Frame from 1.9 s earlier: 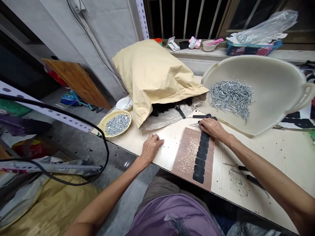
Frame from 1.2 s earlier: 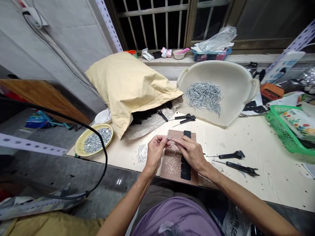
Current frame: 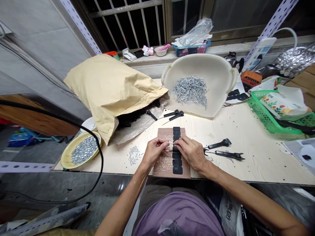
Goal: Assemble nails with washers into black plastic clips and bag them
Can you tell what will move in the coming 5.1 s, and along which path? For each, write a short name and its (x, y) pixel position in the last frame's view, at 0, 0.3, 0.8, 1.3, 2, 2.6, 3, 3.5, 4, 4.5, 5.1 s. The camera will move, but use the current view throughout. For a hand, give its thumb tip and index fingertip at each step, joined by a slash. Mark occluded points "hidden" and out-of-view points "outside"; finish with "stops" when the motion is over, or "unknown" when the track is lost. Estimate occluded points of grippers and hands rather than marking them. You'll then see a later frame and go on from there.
black plastic clip with nail: hidden (203, 151) (203, 151) (203, 151) (202, 149) (203, 151) (204, 151) (208, 146) (208, 144) (207, 128) (205, 132)
left hand: (170, 143)/(168, 142) (172, 145)/(169, 145) (170, 144)/(168, 144) (171, 144)/(169, 144) (170, 142)/(167, 143) (170, 142)/(169, 143) (170, 141)/(170, 144) (168, 140)/(169, 136) (166, 141)/(165, 136) stops
right hand: (177, 145)/(176, 145) (177, 147)/(177, 147) (177, 147)/(176, 147) (176, 145)/(176, 146) (177, 146)/(176, 144) (179, 145)/(178, 145) (179, 144)/(179, 147) (185, 140)/(185, 142) (185, 148)/(186, 150) (186, 136)/(187, 139) (185, 140)/(186, 142)

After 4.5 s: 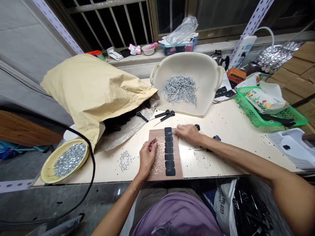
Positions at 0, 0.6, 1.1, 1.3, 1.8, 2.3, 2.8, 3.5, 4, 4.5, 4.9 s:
black plastic clip with nail: (196, 128) (195, 132) (196, 137) (196, 139) (211, 147) hidden hidden (212, 145) stops
black plastic clip with nail: (168, 117) (168, 117) (168, 117) (168, 117) (168, 117) (165, 119) (179, 125) (178, 153) (184, 153) (186, 154) (187, 153)
left hand: (157, 144)/(156, 139) (157, 144)/(156, 139) (156, 145)/(156, 140) (156, 145)/(156, 140) (155, 145)/(156, 140) (123, 156)/(126, 151) (124, 155)/(128, 155) (139, 146)/(142, 145) (145, 147)/(146, 145) (150, 147)/(152, 144) (151, 147)/(153, 144)
right hand: (177, 137)/(178, 139) (176, 141)/(177, 143) (177, 139)/(179, 140) (177, 144)/(180, 146) (194, 150)/(197, 149) (159, 125)/(159, 125) (167, 124)/(164, 123) (151, 150)/(147, 146) (156, 150)/(153, 148) (159, 150)/(159, 149) (160, 149)/(159, 148)

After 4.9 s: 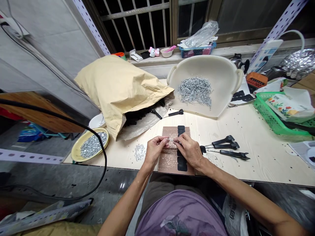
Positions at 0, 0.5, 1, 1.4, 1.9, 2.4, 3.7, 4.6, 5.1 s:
black plastic clip with nail: (201, 149) (201, 149) (208, 142) (213, 137) (209, 136) (208, 133) hidden (226, 152) (226, 152)
black plastic clip with nail: (176, 113) (176, 113) (176, 113) (176, 113) (176, 113) (176, 113) (175, 113) (188, 138) (185, 153)
left hand: (168, 139)/(168, 137) (170, 140)/(170, 138) (172, 141)/(172, 139) (172, 141)/(168, 132) (171, 142)/(169, 134) (171, 141)/(170, 134) (159, 145)/(161, 140) (143, 153)/(144, 155) (153, 141)/(155, 142)
right hand: (176, 142)/(175, 142) (177, 143)/(177, 143) (177, 142)/(177, 146) (190, 132)/(190, 134) (188, 140)/(188, 142) (188, 137)/(188, 140) (171, 117)/(169, 116) (175, 137)/(170, 132) (163, 147)/(156, 142)

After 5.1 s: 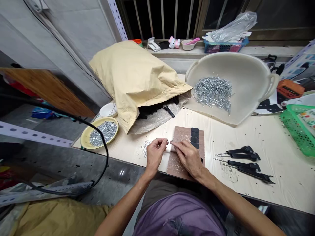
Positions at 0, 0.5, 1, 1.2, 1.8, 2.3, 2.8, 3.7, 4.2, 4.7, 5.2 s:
black plastic clip with nail: (198, 158) (206, 160) (212, 157) (213, 156) (214, 156) (217, 153) (217, 157) (219, 155) (221, 157) stops
left hand: (167, 140)/(168, 141) (171, 142)/(171, 141) (176, 145)/(175, 144) (177, 145)/(176, 144) (179, 145)/(177, 144) (181, 145)/(179, 147) (183, 145)/(181, 146) (183, 144)/(181, 148) (185, 142)/(182, 147) (186, 142)/(183, 147) (186, 143)/(185, 147)
right hand: (177, 149)/(170, 142) (181, 148)/(175, 143) (185, 149)/(182, 148) (185, 149)/(184, 147) (186, 149)/(185, 149) (187, 148)/(187, 149) (188, 149)/(188, 149) (190, 150)/(189, 151) (191, 147)/(192, 149) stops

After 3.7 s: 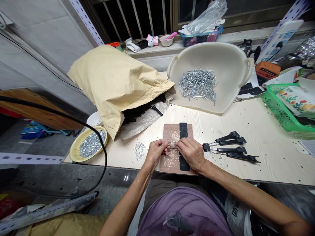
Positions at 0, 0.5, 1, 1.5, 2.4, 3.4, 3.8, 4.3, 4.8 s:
black plastic clip with nail: (204, 147) (206, 148) (207, 148) (206, 150) (206, 152) (207, 155) (209, 149) (209, 150) (207, 153)
left hand: (170, 141)/(169, 146) (171, 139)/(170, 145) (172, 139)/(172, 144) (172, 140)/(173, 144) (175, 139)/(175, 142) (176, 141)/(175, 143) (174, 139)/(173, 145) (175, 139)/(177, 140) (173, 140)/(174, 144)

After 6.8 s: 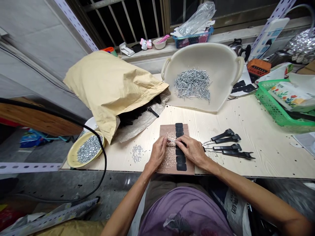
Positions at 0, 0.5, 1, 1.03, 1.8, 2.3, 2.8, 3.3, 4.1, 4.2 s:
black plastic clip with nail: (202, 149) (205, 147) (205, 146) (205, 146) (206, 149) (204, 149) (198, 161) (202, 151) (197, 158) (197, 158)

